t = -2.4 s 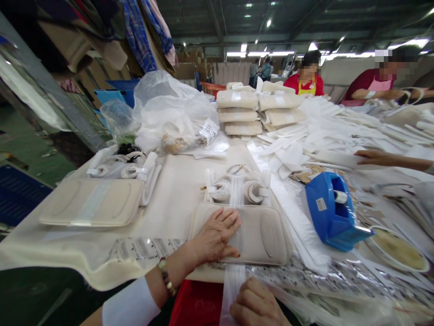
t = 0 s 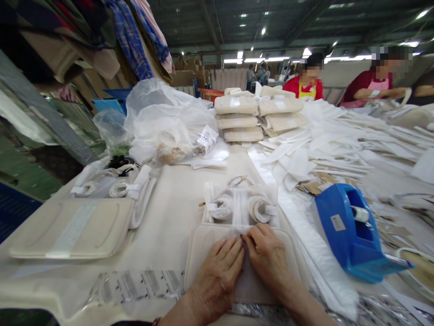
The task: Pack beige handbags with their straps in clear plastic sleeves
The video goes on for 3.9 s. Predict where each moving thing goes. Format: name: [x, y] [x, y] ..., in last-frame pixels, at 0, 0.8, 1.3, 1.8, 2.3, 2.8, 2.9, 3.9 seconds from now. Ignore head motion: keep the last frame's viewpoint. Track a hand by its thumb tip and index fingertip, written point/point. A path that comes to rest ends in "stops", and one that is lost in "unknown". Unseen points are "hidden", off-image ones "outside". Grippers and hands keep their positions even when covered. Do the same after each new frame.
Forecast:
piece of clear tape: hidden hidden hidden [396, 281] [306, 256] [238, 236] [238, 237] hidden
right hand: [249, 230]/[249, 243] [403, 243]/[393, 246] [396, 236]/[391, 245] [404, 290]/[390, 295] [354, 323]/outside [243, 228]/[243, 233] [242, 228]/[242, 233] [254, 279]/[232, 264]

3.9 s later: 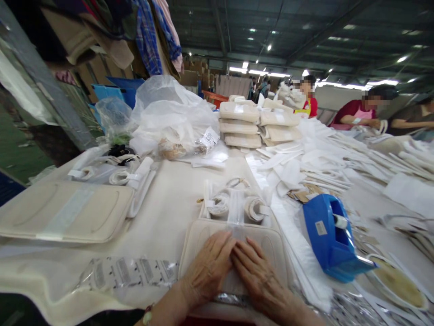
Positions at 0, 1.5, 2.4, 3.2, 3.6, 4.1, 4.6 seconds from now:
piece of clear tape: hidden [368, 287] [236, 236] [237, 233] hidden hidden hidden
left hand: [229, 258]/[236, 243] [230, 261]/[238, 248] [235, 266]/[239, 253] [233, 266]/[239, 251] [210, 259]/[206, 258] unknown
right hand: [247, 271]/[228, 257] [369, 289]/[359, 294] [241, 232]/[243, 235] [241, 229]/[238, 222] unknown

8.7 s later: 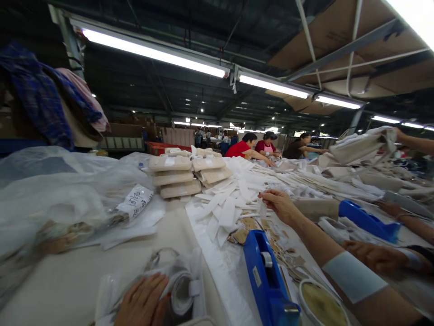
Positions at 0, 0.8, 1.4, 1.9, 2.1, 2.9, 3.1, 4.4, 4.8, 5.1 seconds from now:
left hand: [163, 302]/[169, 283] outside outside outside outside outside outside [167, 321]/outside [168, 306]/[177, 300] unknown
right hand: [256, 194]/[261, 197] [175, 313]/[187, 309] outside outside/[199, 316] [193, 319]/[205, 311] outside outside unknown

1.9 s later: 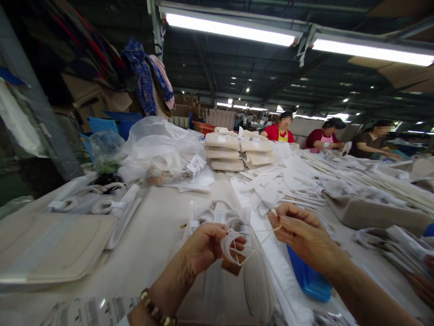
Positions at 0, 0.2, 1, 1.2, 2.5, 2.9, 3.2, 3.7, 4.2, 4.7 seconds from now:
brown hang tag with string: [233, 263] [232, 263] [262, 272] [261, 268] hidden [280, 255] hidden hidden hidden hidden
small white paper strip: [229, 246] [219, 252] hidden hidden hidden hidden hidden hidden hidden hidden
left hand: [227, 237]/[230, 235] [225, 243]/[234, 240] [266, 254]/[269, 239] [263, 249]/[268, 252] [244, 229]/[242, 243] [234, 228]/[238, 228] unknown
right hand: [280, 218]/[281, 222] [285, 217]/[286, 221] [274, 220]/[274, 223] [271, 219]/[270, 223] unknown

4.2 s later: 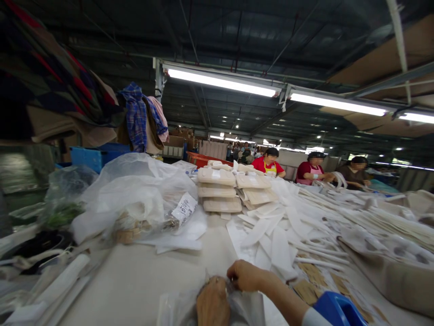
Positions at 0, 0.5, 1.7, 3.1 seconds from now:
left hand: [216, 290]/[226, 290] [219, 281]/[225, 287] [230, 288]/[234, 264] [237, 288]/[239, 297]
right hand: [238, 287]/[231, 290] [247, 276]/[238, 274] [230, 277]/[235, 281] [240, 252]/[245, 261]

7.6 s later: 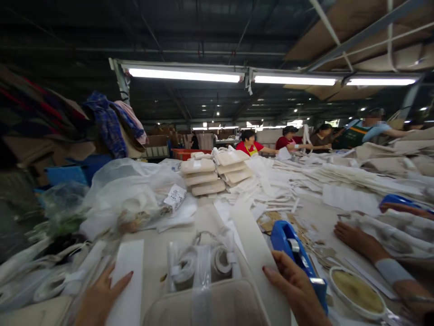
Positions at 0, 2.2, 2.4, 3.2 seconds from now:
beige handbag with wrapped straps: [202, 299] [221, 316] [221, 312] [223, 294]
translucent wrapping band: [201, 299] outside hidden hidden
white foam strip: [259, 258] outside outside [246, 292]
right hand: [265, 267]/[261, 260] outside/[292, 324] outside [254, 324]/[252, 303]

